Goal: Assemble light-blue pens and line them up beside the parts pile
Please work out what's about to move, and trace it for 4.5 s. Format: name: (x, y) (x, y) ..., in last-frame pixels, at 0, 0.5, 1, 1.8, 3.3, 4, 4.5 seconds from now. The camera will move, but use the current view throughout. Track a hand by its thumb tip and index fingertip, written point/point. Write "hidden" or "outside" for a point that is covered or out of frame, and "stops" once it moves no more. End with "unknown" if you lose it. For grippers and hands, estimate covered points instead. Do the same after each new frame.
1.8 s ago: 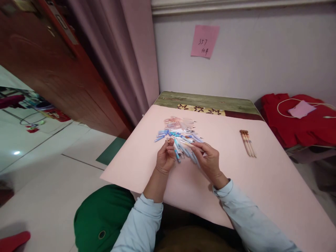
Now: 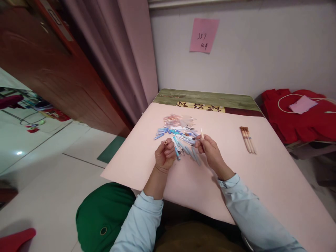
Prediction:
cream pen barrel: (202, 135) (201, 144) (204, 146) (195, 146) (189, 143) stops
cream and brown pen grip section: (166, 143) (168, 142) (168, 139) (172, 139) stops
left hand: (164, 139)/(165, 144) (168, 140)/(168, 140) (169, 139)/(170, 139) (174, 140)/(174, 140) (178, 142)/(177, 143) (175, 139)/(175, 141) (182, 142)/(181, 141)
right hand: (201, 138)/(198, 140) (196, 148)/(198, 149) (203, 149)/(204, 152) (197, 147)/(196, 146) (183, 143)/(186, 148) (188, 147)/(186, 146) (188, 145)/(187, 142)

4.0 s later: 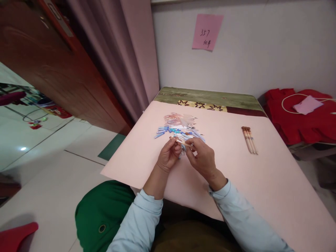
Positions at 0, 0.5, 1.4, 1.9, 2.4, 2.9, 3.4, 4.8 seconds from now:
left hand: (175, 138)/(176, 140) (182, 141)/(181, 140) (183, 141)/(184, 141) (179, 139)/(178, 138) (179, 139)/(179, 139) (178, 140)/(181, 139) (180, 140)/(183, 140) (179, 141)/(182, 142)
right hand: (189, 147)/(187, 145) (189, 144)/(188, 141) (188, 145)/(188, 143) (187, 147)/(189, 145) (186, 146)/(189, 143) (185, 146)/(188, 144) (184, 147)/(189, 145) (185, 147)/(186, 154)

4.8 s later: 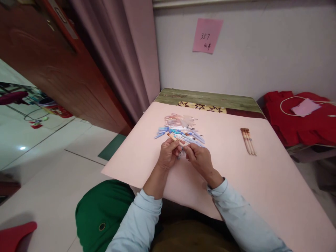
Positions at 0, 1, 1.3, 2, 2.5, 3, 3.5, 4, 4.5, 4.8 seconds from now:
cream pen barrel: (181, 145) (211, 134) (210, 134) (219, 134) (215, 135) (208, 137) (202, 142) (206, 149) (256, 137) (258, 137)
cream and brown pen grip section: (173, 137) (205, 127) (202, 128) (210, 129) (206, 130) (199, 133) (194, 138) (200, 144) (254, 129) (257, 132)
translucent brown pen cap: hidden hidden (183, 124) (197, 123) (196, 125) (189, 128) (188, 134) (196, 141) (253, 123) (256, 128)
left hand: (179, 141)/(182, 142) (186, 133)/(186, 134) (190, 128)/(186, 128) (201, 124)/(196, 123) (200, 127)/(194, 125) (191, 128)/(187, 128) (189, 134)/(184, 132) (198, 140)/(192, 136) (174, 139)/(169, 133) (163, 143)/(159, 137)
right hand: (185, 147)/(186, 154) (211, 138)/(209, 140) (212, 137)/(209, 134) (225, 142)/(222, 139) (221, 144)/(218, 140) (216, 146)/(213, 143) (208, 149)/(206, 147) (207, 155)/(207, 156) (257, 145)/(257, 146) (261, 146)/(261, 148)

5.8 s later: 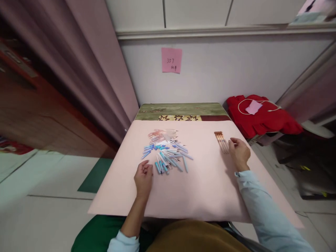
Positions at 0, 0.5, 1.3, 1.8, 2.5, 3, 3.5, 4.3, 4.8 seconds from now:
left hand: (152, 165)/(149, 161) (152, 167)/(149, 163) (155, 167)/(150, 162) (153, 166)/(150, 163) (145, 161)/(142, 152) (146, 157)/(142, 150) (147, 157)/(145, 148) (154, 165)/(154, 162) (154, 165)/(154, 165)
right hand: (229, 141)/(230, 140) (195, 148)/(193, 148) (183, 173)/(181, 161) (185, 162)/(185, 159) (192, 152)/(191, 155) (192, 151)/(191, 153) (191, 151)/(191, 154) (192, 151)/(191, 153) (180, 165)/(180, 160)

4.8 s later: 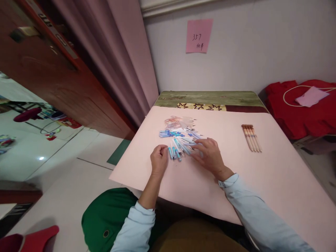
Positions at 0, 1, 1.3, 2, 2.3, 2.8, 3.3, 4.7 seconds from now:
left hand: (166, 148)/(167, 148) (172, 147)/(170, 149) (174, 144)/(170, 147) (168, 143)/(168, 145) (169, 144)/(168, 146) (173, 145)/(169, 144) (173, 146)/(169, 144) (172, 150)/(170, 150)
right hand: (193, 153)/(193, 147) (197, 151)/(197, 152) (204, 145)/(202, 146) (211, 142)/(210, 144) (207, 143)/(208, 147) (206, 143)/(207, 148) (206, 144)/(206, 148) (199, 147)/(196, 143)

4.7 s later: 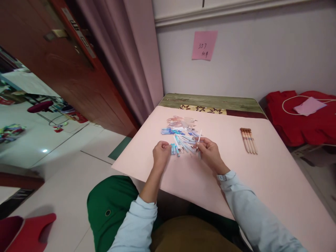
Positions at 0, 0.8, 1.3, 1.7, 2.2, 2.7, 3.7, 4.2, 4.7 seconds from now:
thin white pen refill: (199, 140) (204, 137) (203, 145) (205, 155) hidden hidden hidden (198, 159) (198, 159)
light-blue pen grip section: (172, 149) (172, 147) (161, 143) (164, 143) (164, 143) (164, 143) (161, 143) (165, 144) (166, 145)
left hand: (172, 146)/(170, 145) (171, 151)/(171, 147) (162, 142)/(163, 140) (163, 143)/(164, 141) (163, 143)/(164, 140) (163, 143)/(163, 140) (161, 143)/(160, 142) (165, 146)/(164, 143) (166, 147)/(165, 143)
right hand: (197, 143)/(195, 140) (204, 141)/(205, 145) (204, 149)/(209, 153) (204, 155)/(211, 160) (195, 146)/(193, 143) (185, 145)/(182, 142) (174, 137)/(174, 137) (176, 144)/(178, 143) (171, 148)/(174, 147)

